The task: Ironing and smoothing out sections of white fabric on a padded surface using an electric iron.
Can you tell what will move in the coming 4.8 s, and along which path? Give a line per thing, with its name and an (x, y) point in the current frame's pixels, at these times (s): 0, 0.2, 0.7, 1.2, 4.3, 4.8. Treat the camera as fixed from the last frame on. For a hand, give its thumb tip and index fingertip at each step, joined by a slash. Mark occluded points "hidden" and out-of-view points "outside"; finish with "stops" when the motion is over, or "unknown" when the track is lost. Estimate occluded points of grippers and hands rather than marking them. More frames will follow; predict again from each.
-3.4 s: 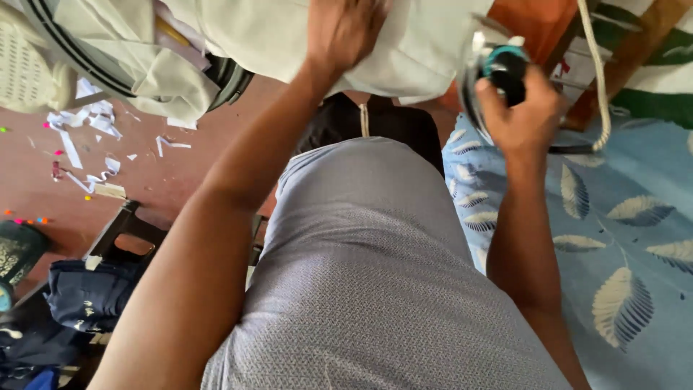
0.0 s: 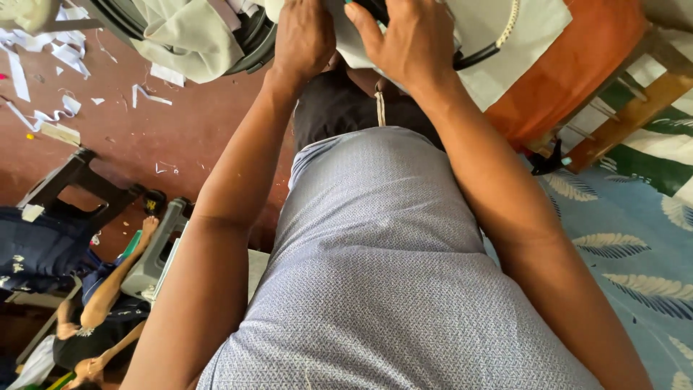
black and teal electric iron: (392, 15) (408, 30) (480, 63) (458, 30) (497, 127) (527, 83)
left hand: (320, 11)/(321, 17) (326, 17)/outside (375, 36)/outside (362, 21)/outside (391, 31)/(385, 30) (421, 106)/(443, 61)
right hand: (350, 5)/outside (366, 31)/(401, 21) (454, 69)/(472, 66) (410, 34)/(441, 26) (468, 126)/(477, 115) (512, 40)/(542, 35)

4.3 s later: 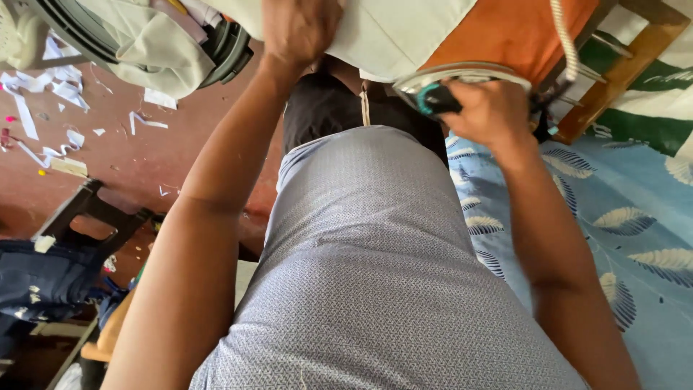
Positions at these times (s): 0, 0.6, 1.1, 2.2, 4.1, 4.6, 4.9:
black and teal electric iron: (460, 93) (483, 40) hidden (596, 72) (601, 98) stops
off-white fabric garment: (363, 28) (363, 28) (363, 28) (363, 28) (26, 174) outside outside
left hand: (340, 9)/(335, 9) (386, 85)/(400, 34) (384, 87)/(398, 48) (208, 71)/(210, 68) outside unknown
right hand: (440, 102)/(448, 89) (471, 3)/outside unknown

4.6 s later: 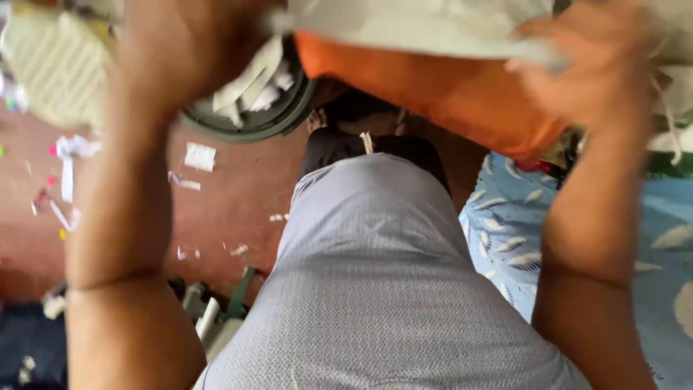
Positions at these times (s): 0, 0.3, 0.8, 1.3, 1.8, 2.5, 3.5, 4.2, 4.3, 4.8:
off-white fabric garment: (417, 24) (428, 59) (403, 51) (407, 69) stops
red spray bottle with black nozzle: (538, 166) (538, 166) (538, 166) (548, 176) (580, 199) (509, 136) (534, 183) (583, 196) (586, 197) (586, 184)
right hand: (523, 57)/(530, 31) (489, 132)/(486, 117) (504, 121)/(554, 111) (562, 178)/(569, 178) (593, 176)/(606, 161) (492, 106)/(504, 119) (530, 147)/(532, 161) (593, 176)/(603, 174) (600, 181)/(607, 182) (602, 196)/(600, 194)

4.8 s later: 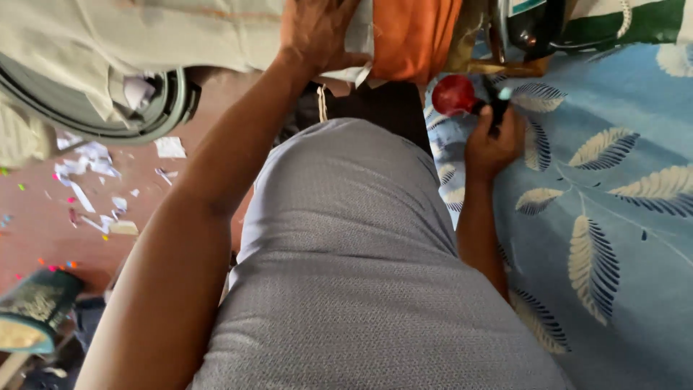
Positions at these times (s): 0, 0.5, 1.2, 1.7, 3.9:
black and teal electric iron: (531, 22) (531, 22) (372, 50) (347, 29) (157, 18)
red spray bottle with black nozzle: (468, 97) (470, 80) stops
right hand: (491, 108)/(496, 104) (517, 26)/(546, 4) (406, 40)/(413, 20) (372, 45)/(375, 15) outside

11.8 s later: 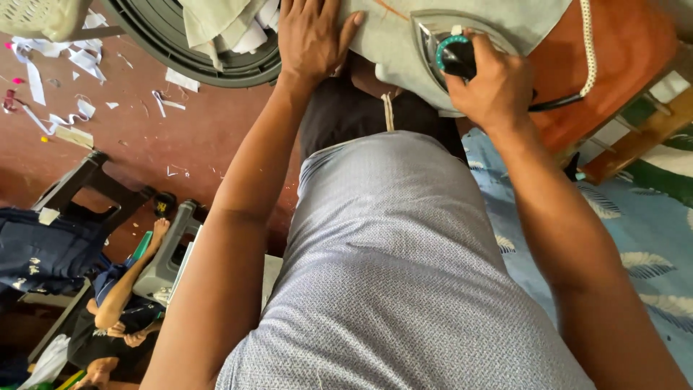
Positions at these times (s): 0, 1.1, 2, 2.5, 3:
black and teal electric iron: (463, 56) outside (505, 71) (508, 64) (512, 58)
right hand: (447, 63)/(465, 36) (372, 4)/outside (486, 74)/(506, 50) unknown

